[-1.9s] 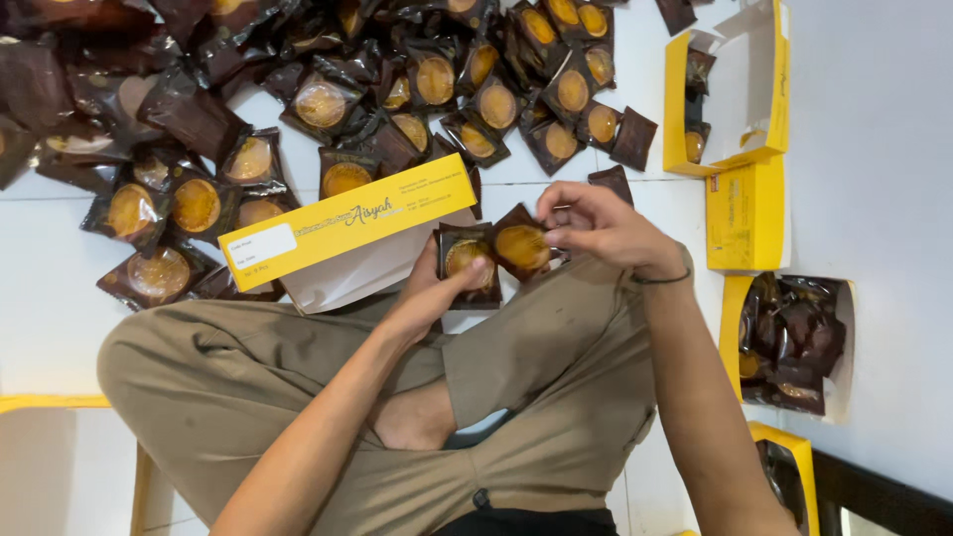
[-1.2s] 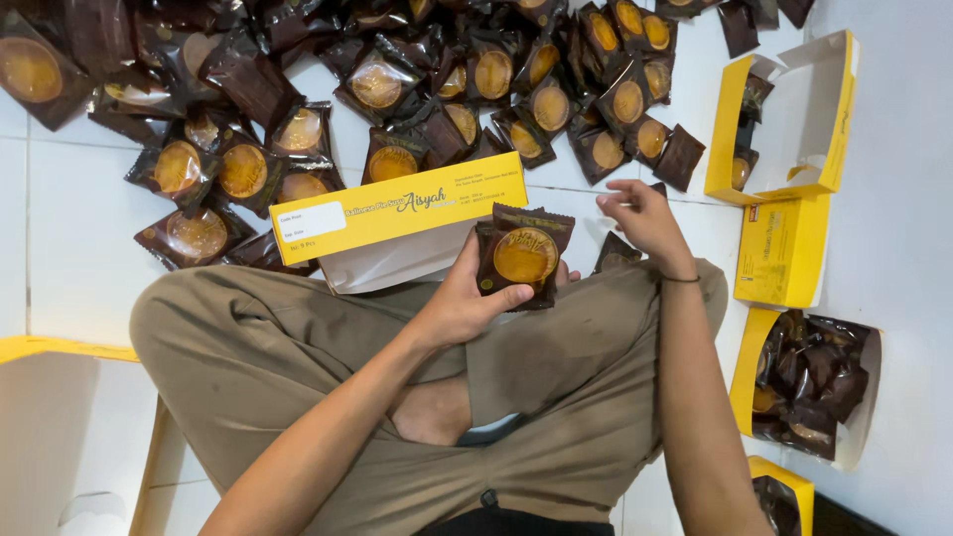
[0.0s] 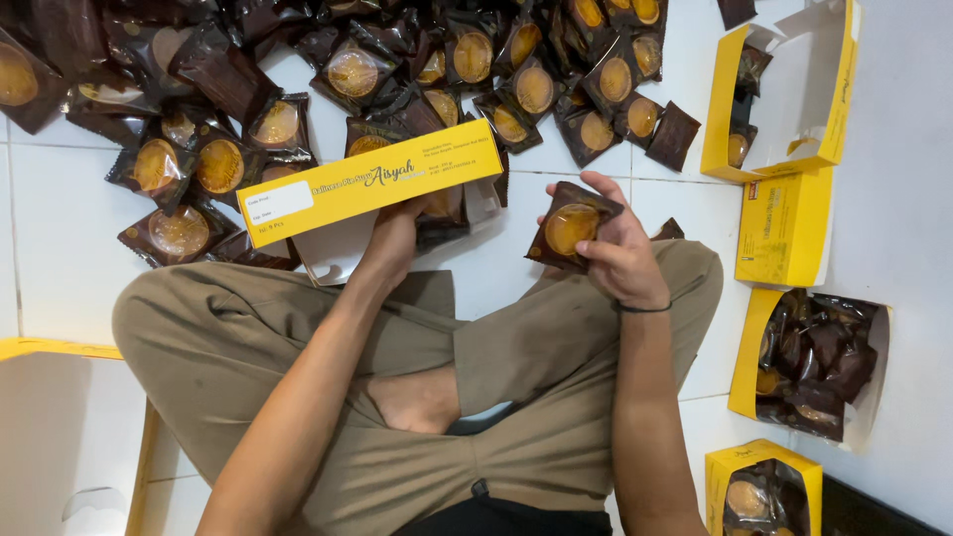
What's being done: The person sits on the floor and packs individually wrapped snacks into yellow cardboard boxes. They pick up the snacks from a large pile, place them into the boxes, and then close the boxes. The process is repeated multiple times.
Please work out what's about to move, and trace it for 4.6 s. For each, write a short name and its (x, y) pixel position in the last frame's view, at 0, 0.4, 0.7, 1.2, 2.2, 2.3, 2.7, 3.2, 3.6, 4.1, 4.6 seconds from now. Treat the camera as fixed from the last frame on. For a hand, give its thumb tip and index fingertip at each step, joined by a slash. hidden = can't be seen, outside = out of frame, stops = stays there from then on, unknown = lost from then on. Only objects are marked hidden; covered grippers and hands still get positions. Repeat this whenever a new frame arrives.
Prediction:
stack of brown wrapped pies: (572, 228) (499, 243) (503, 255) (501, 250) (495, 263) (476, 252) (397, 235) (384, 236) stops
stack of brown wrapped pies: hidden hidden hidden hidden hidden hidden hidden (598, 157) (560, 203) (554, 194) (508, 239)
left hand: (437, 183)/(416, 180) (467, 192)/(433, 187) (519, 268)/(507, 257) (491, 213)/(501, 231) (495, 253)/(480, 230) (506, 274)/(479, 232) (397, 219)/(366, 206) (576, 215)/(531, 192) (577, 184)/(565, 191) (580, 213)/(586, 201) (533, 259)/(507, 242)
right hand: (574, 263)/(586, 182) (508, 267)/(500, 198) (537, 203)/(533, 175) (585, 221)/(587, 204) (507, 294)/(532, 241) (480, 289)/(512, 234) (469, 232)/(467, 209) (603, 184)/(598, 177) (675, 149)/(678, 125) (603, 98)/(606, 53) (528, 185)/(557, 115)

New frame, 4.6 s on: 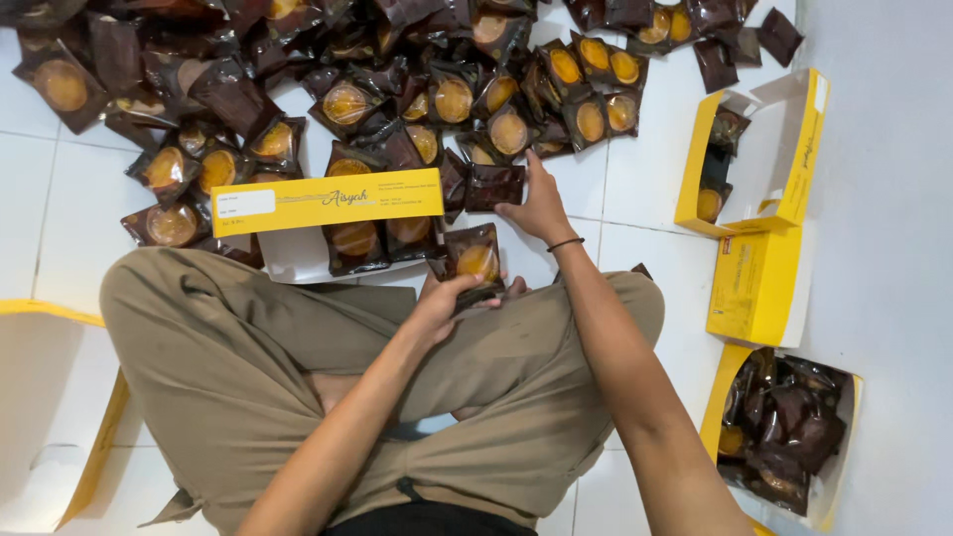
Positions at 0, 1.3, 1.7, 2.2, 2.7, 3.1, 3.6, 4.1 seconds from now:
yellow cardboard box: (332, 222) (332, 222) (332, 222) (353, 220) (369, 221) (389, 231) (411, 227) (408, 220)
stack of brown wrapped pies: (474, 264) (393, 325) (322, 241) hidden hidden hidden hidden hidden
left hand: (491, 284)/(475, 268) (381, 297)/(389, 275) (199, 276)/(179, 268) (273, 237)/(273, 173) (290, 232)/(293, 207) (284, 246)/(302, 205) (401, 276)/(403, 210) (391, 264)/(382, 204)
right hand: (497, 216)/(529, 157) (398, 331)/(396, 290) (290, 257)/(348, 212) (266, 306)/(263, 248) (314, 320)/(295, 263) (483, 245)/(464, 192) (438, 277)/(440, 212) (454, 239)/(485, 196)

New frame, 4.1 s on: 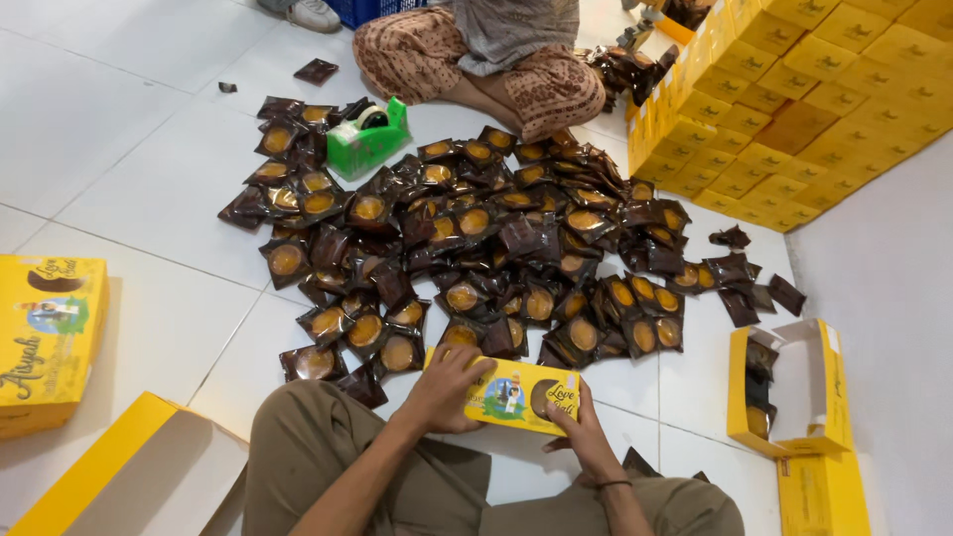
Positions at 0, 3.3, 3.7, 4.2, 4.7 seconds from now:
yellow cardboard box: (503, 393) (524, 197) stops
left hand: (492, 427)/(494, 375) (452, 474)/(441, 475) (460, 488)/(445, 497) (466, 491)/(447, 504) (459, 487)/(452, 498)
right hand: (550, 411)/(571, 381) (444, 478)/(435, 429) (459, 476)/(434, 430) stops

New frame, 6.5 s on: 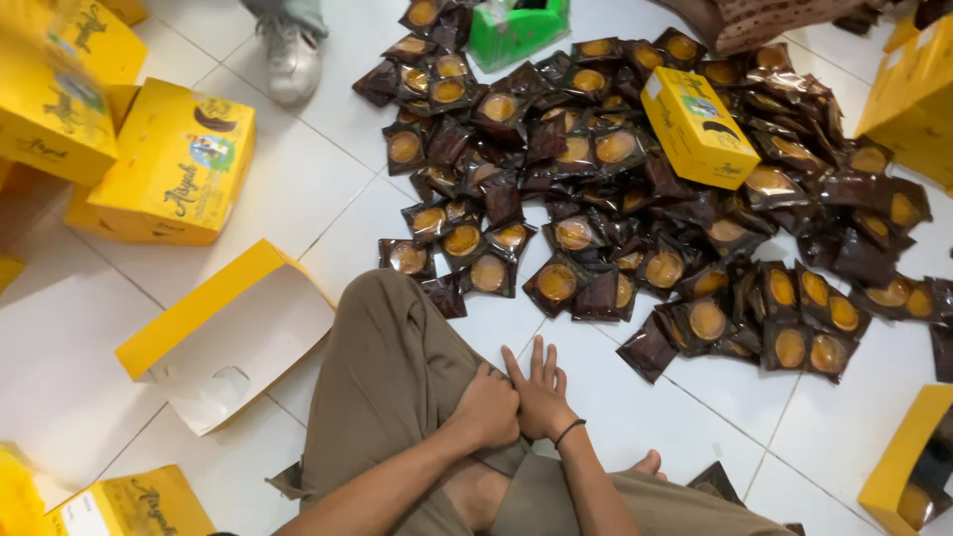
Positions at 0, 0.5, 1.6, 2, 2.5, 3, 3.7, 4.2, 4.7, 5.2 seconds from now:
yellow cardboard box: (228, 337) (228, 337) (610, 371) (604, 356) (574, 345) (579, 356) stops
stack of brown wrapped pies: hidden hidden hidden hidden (566, 222) (506, 218) (484, 198) (500, 205) (526, 242) (551, 274)
brown wrapped pie: hidden hidden hidden hidden hidden hidden (560, 181) (581, 203) (556, 251) (595, 281)
left hand: (518, 423)/(506, 425) (382, 326)/(382, 316) (578, 416)/(559, 325) (567, 345)/(597, 350) (546, 296)/(543, 262) (487, 182)/(506, 204) (441, 168)/(504, 174) (515, 214)/(514, 194) (519, 224)/(520, 213) (558, 278)/(568, 262)
right hand: (519, 415)/(508, 357) (541, 413)/(518, 354) (596, 360)/(669, 335) (616, 342)/(621, 330) (577, 296)/(576, 280) (502, 253)/(502, 209) (578, 182)/(580, 180) (575, 200)/(587, 195) (574, 251)/(579, 243) (570, 288)/(619, 255)

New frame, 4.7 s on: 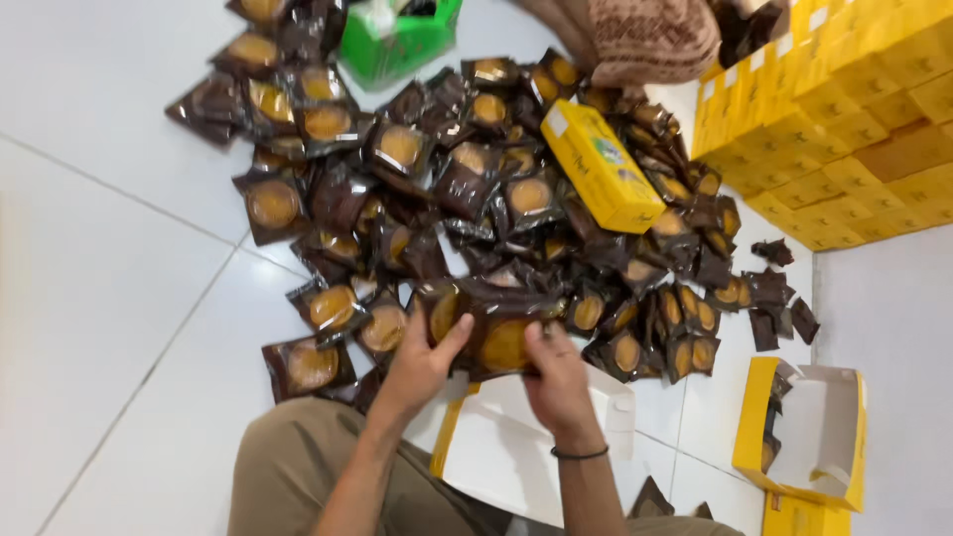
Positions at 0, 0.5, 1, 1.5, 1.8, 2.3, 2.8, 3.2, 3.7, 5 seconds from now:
yellow cardboard box: (529, 444) (529, 444) (529, 444) (529, 444) (529, 444) (529, 444) (529, 444) (529, 444) (529, 444) (549, 407)
stack of brown wrapped pies: (474, 328) (518, 372) (531, 404) (481, 359) (478, 364) (471, 364) (504, 358) (306, 269) (397, 288) (550, 433)
brown wrapped pie: (514, 339) (567, 375) (628, 416) outside outside outside hidden hidden hidden hidden
left hand: (476, 323)/(464, 296) (537, 388)/(529, 349) (555, 424)/(555, 411) (507, 380)/(503, 363) (512, 383)/(504, 348) (483, 401)/(496, 368) (521, 366)/(518, 354) (295, 275)/(267, 263) (398, 267)/(373, 269) (513, 387)/(488, 338)
right hand: (539, 342)/(535, 324) (575, 422)/(600, 356) (636, 445)/(671, 418) outside outside outside outside (401, 390)/(400, 347) (459, 328)/(448, 320) (552, 433)/(588, 428)

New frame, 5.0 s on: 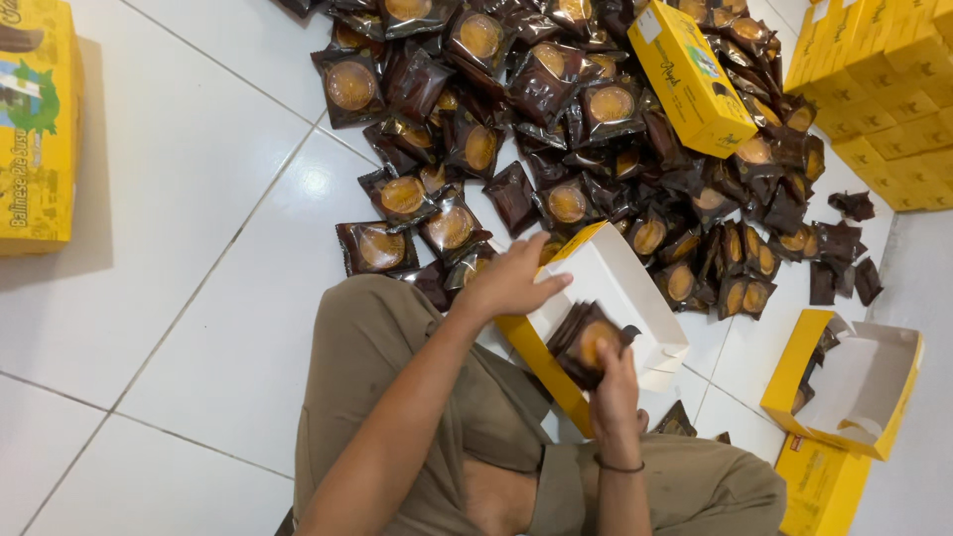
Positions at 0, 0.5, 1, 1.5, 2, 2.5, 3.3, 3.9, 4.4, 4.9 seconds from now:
yellow cardboard box: (593, 320) (605, 337) stops
stack of brown wrapped pies: (591, 344) (541, 340) stops
stack of brown wrapped pies: hidden hidden (499, 213) (494, 221) (484, 195) (515, 205) (559, 242) (570, 301) (608, 347) (536, 310)
brown wrapped pie: hidden hidden hidden hidden hidden hidden (554, 268) (713, 407) outside outside
left hand: (573, 286)/(548, 243) (579, 301)/(559, 262) (534, 231)/(513, 193) (469, 163)/(520, 168) (498, 183)/(504, 132) (503, 191)/(516, 162) (553, 238)/(576, 198) (572, 266)/(594, 259) (712, 463)/(700, 493) (548, 274)/(550, 271)
right hand: (600, 337)/(630, 341) (538, 352)/(605, 342) (509, 246)/(509, 217) (516, 248)/(537, 226) (476, 251)/(488, 222) (511, 268)/(534, 228) (570, 300)/(592, 259) (715, 432)/(742, 417) outside outside

